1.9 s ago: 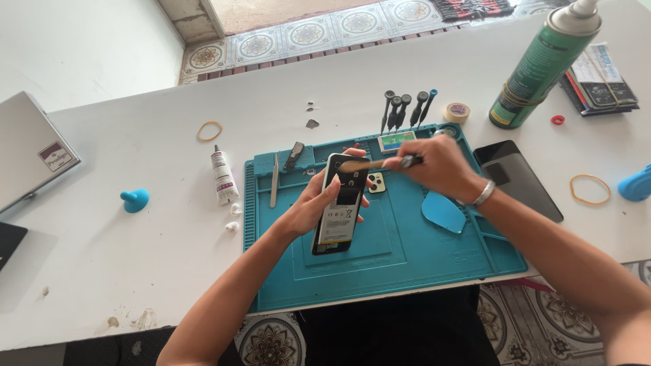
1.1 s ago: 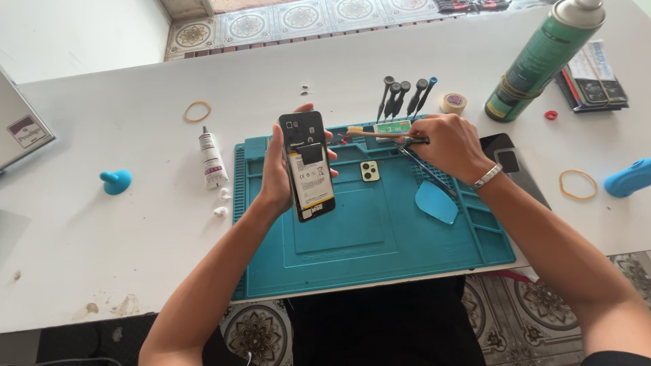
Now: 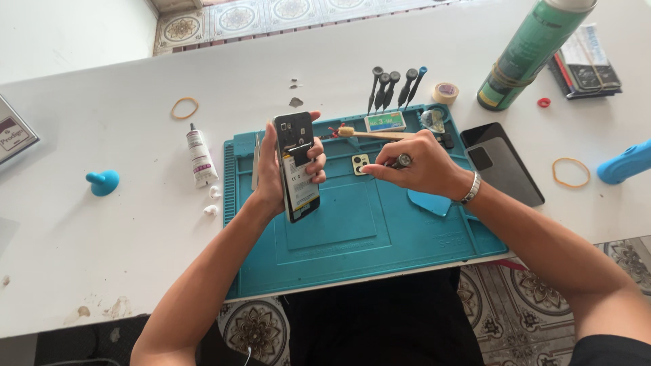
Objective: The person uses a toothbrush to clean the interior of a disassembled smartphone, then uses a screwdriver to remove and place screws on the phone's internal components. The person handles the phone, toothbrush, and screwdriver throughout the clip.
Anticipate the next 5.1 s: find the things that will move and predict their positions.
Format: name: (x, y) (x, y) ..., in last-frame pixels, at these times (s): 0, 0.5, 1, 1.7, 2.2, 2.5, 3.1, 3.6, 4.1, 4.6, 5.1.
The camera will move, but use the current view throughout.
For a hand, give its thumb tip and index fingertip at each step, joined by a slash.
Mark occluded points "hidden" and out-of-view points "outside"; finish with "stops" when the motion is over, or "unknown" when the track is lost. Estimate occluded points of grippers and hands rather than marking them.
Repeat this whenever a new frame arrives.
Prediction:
opened black smartphone: (298, 167) (294, 163) (297, 163) (297, 162) (297, 161) (297, 161) (299, 160) (299, 161) (295, 162) (252, 132) (241, 128)
dark precision screwdriver: (395, 163) (393, 156) (356, 191) (353, 195) (354, 195) (351, 198) (351, 198) (350, 198) (349, 200) (360, 175) (367, 176)
left hand: (263, 122)/(318, 116) (309, 154)/(313, 112) (307, 179)/(323, 149) (300, 170)/(318, 130) (301, 168)/(319, 128) (302, 167)/(319, 128) (305, 164)/(320, 129) (305, 163)/(320, 128) (300, 163)/(317, 129) (250, 125)/(270, 91) (194, 84)/(257, 74)
right hand: (368, 173)/(380, 171) (374, 163)/(385, 158) (355, 202)/(344, 191) (351, 206)/(347, 194) (347, 206)/(354, 195) (347, 211)/(353, 191) (349, 210)/(354, 193) (344, 208)/(358, 196) (345, 212)/(353, 197) (351, 183)/(363, 176) (354, 184)/(364, 176)

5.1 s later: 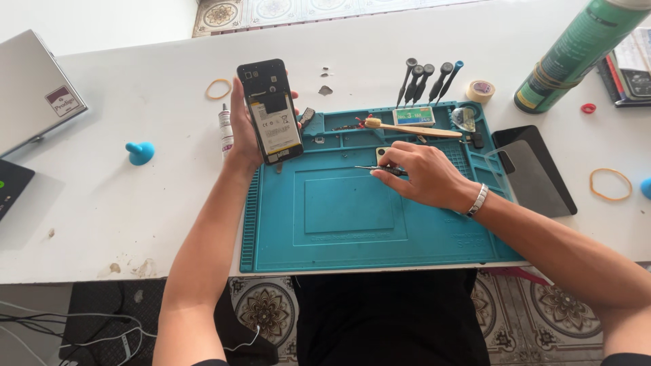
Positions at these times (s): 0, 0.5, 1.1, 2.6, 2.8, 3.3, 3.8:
opened black smartphone: (271, 111) (269, 114) (271, 114) (272, 114) (272, 114) (319, 204) (347, 216)
dark precision screwdriver: (390, 170) (391, 176) (390, 175) (407, 145) (398, 148) (391, 139) (386, 139)
left hand: (230, 64)/(290, 59) (230, 64)/(293, 73) (232, 65)/(295, 75) (237, 65)/(297, 78) (232, 65)/(297, 77) (349, 196)/(343, 195) (370, 210)/(371, 183)
right hand: (376, 177)/(386, 170) (379, 184)/(389, 177) (386, 186)/(389, 175) (395, 150)/(408, 129) (388, 156)/(396, 136) (387, 156)/(393, 116) (387, 160)/(387, 113)

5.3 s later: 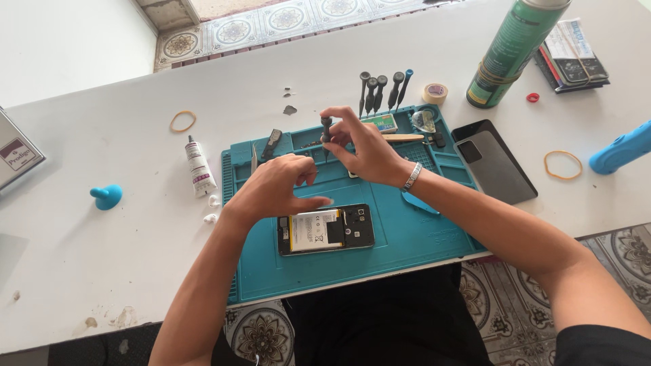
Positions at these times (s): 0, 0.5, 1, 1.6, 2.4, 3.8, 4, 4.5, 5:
dark precision screwdriver: (325, 135) (333, 139) (339, 150) (334, 165) (334, 164) (333, 185) stops
left hand: (328, 204)/(303, 185) (329, 253)/(328, 205) (329, 254)/(325, 208) (326, 252)/(321, 206) (327, 250)/(323, 204) (318, 229)/(289, 199) (317, 227)/(287, 197) (319, 222)/(288, 197) (314, 183)/(319, 167)
right hand: (327, 148)/(324, 113) (328, 153)/(326, 117) (328, 161)/(334, 127) (324, 173)/(327, 141) (326, 172)/(328, 139) (333, 202)/(331, 182) (333, 202)/(329, 186) (335, 199)/(333, 176) (335, 197)/(330, 172)

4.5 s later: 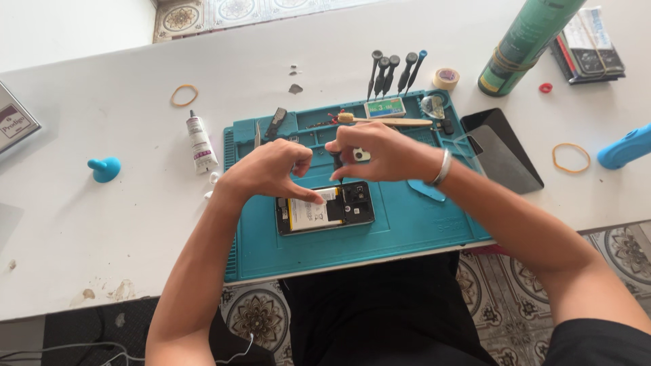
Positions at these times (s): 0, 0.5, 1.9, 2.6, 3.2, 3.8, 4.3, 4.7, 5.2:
dark precision screwdriver: (338, 166) (337, 164) (347, 113) (347, 114) (346, 115) (348, 131) (346, 163) stops
left hand: (320, 205)/(290, 178) (317, 165)/(323, 149) (317, 130)/(318, 133) (320, 125)/(325, 137) (320, 127)/(325, 139) (342, 201)/(349, 170) (344, 219)/(353, 182) (342, 220)/(352, 179) (309, 159)/(311, 149)
right hand: (338, 182)/(337, 159) (338, 180)/(334, 154) (347, 118)/(363, 96) (349, 115)/(370, 99) (347, 118)/(366, 101) (341, 138)/(344, 113) (336, 168)/(330, 147) (336, 173)/(333, 158) (338, 174)/(329, 159)

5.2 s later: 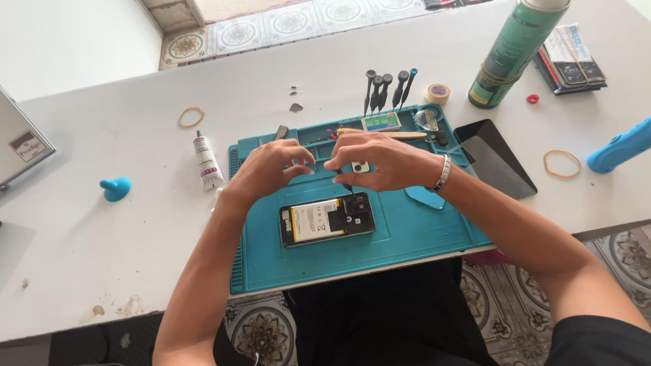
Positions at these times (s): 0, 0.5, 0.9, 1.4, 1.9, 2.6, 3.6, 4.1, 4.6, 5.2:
dark precision screwdriver: (344, 180) (346, 180) (348, 179) (358, 180) (359, 185) (364, 160) (369, 162) (386, 177) (380, 180) hidden
left hand: (310, 173)/(312, 164) (314, 172)/(311, 169) (310, 157)/(303, 159) (313, 157)/(303, 160) (318, 158)/(313, 157) (333, 157)/(333, 160) (342, 173)/(341, 174) (362, 216)/(368, 201) (357, 215)/(366, 201) (307, 176)/(309, 167)
right hand: (339, 186)/(329, 173) (353, 188)/(345, 174) (348, 187)/(349, 171) (353, 194)/(355, 179) (366, 189)/(364, 183) (362, 171)/(359, 163) (362, 175)/(361, 165) (381, 190)/(381, 184) (380, 192)/(377, 188) (364, 199)/(378, 181)

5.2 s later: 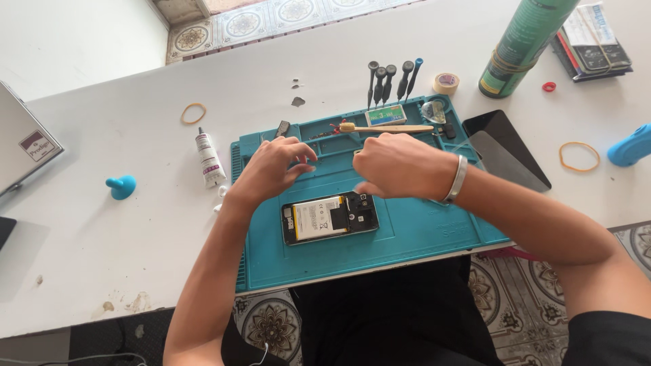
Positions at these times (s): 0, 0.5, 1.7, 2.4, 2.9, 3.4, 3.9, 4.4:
dark precision screwdriver: hidden hidden hidden (386, 155) (382, 151) (382, 151) (385, 194) (376, 208)
left hand: (311, 171)/(313, 162) (316, 168)/(315, 164) (345, 161)/(339, 161) (352, 157)/(353, 165) (347, 156)/(350, 166) (348, 156)/(351, 167) (358, 222)/(360, 218) (356, 232)/(364, 227)
right hand: (368, 194)/(383, 176) (368, 192)/(381, 176) (371, 190)/(386, 170) (378, 171)/(376, 157) (378, 165)/(373, 150) (378, 165)/(372, 149) (383, 209)/(380, 201) (376, 223)/(375, 218)

